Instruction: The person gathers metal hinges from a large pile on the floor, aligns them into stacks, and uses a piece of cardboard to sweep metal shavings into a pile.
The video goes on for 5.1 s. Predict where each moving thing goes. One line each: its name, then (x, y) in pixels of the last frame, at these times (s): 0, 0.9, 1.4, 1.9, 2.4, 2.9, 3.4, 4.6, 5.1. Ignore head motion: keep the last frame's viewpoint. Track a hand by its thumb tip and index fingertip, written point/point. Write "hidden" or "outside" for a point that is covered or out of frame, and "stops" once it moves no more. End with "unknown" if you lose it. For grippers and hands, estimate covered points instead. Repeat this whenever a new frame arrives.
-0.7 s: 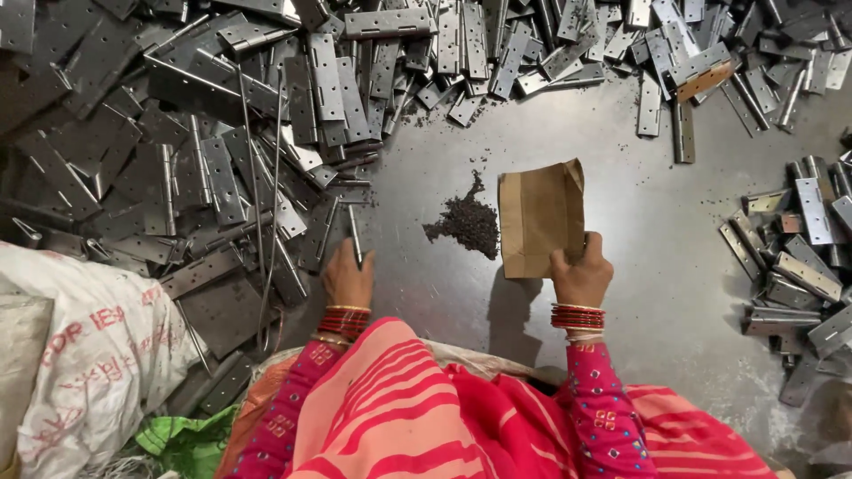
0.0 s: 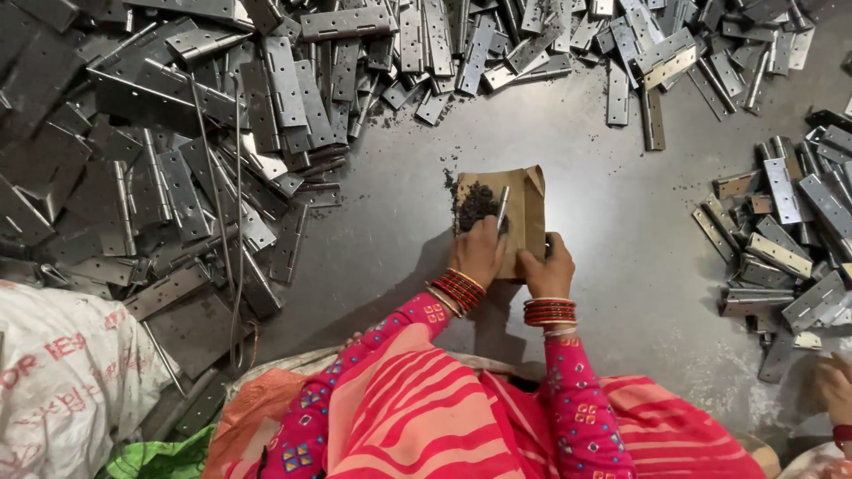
brown cardboard piece: (503, 224) (543, 217) (557, 209) (557, 209) (557, 209) (557, 209) (560, 218) outside outside
pile of dark metal shavings: (477, 206) (524, 218) (526, 217) (528, 217) (528, 217) (528, 217) (536, 209) outside hidden
folded steel hinge: (502, 210) (465, 224) (477, 226) (394, 193) (457, 218) (523, 174) (408, 226) (409, 261) (409, 261)
folded dark steel hinge: hidden hidden (470, 9) (499, 183) (477, 223) (592, 214) (434, 249) stops
left hand: (504, 234)/(489, 228) (439, 233)/(447, 229) (451, 243)/(459, 234) (403, 212)/(391, 206) (462, 229)/(447, 221) (515, 202)/(504, 196) (418, 242)/(392, 218) (333, 353)/(322, 339) (335, 363)/(328, 354)
right hand: (525, 249)/(541, 239) (561, 193)/(586, 185) (442, 53)/(472, 51) (498, 188)/(510, 191) (479, 234)/(479, 245) (583, 229)/(592, 239) (539, 221)/(566, 219) outside unknown

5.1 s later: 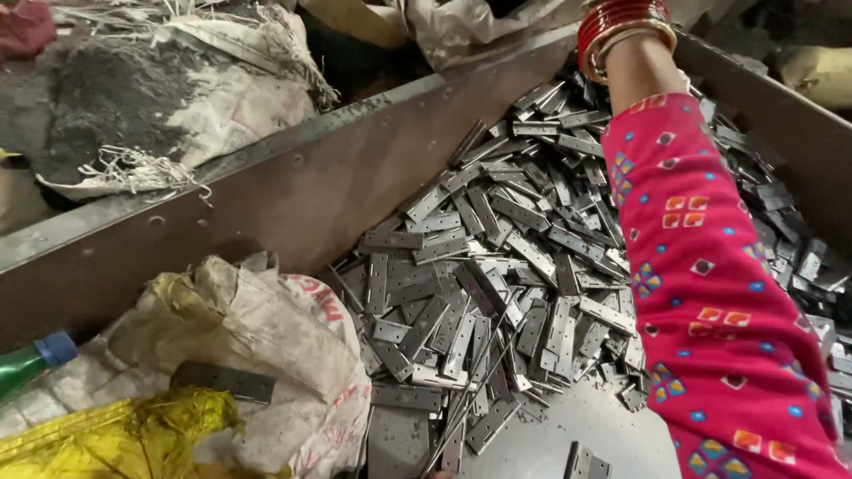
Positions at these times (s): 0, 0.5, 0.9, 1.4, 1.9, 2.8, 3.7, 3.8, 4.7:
brown cardboard piece: (570, 286) (340, 370) outside hidden hidden hidden hidden hidden hidden
long bent metal rod: (479, 366) (479, 366) (479, 366) (479, 366) (527, 322) (627, 352) (654, 206) (659, 221) (703, 271)
folded steel hinge with holes: (611, 248) (611, 248) (611, 248) (611, 248) (611, 248) (611, 248) (611, 248) (611, 248) (627, 361)
left hand: (453, 466)/(450, 454) (478, 467)/(472, 454) (449, 441)/(445, 426) (450, 393)/(444, 361) (486, 387)/(488, 384) (591, 430)/(591, 423) (575, 407)/(577, 402) (576, 410)/(578, 404) (570, 415)/(571, 398)

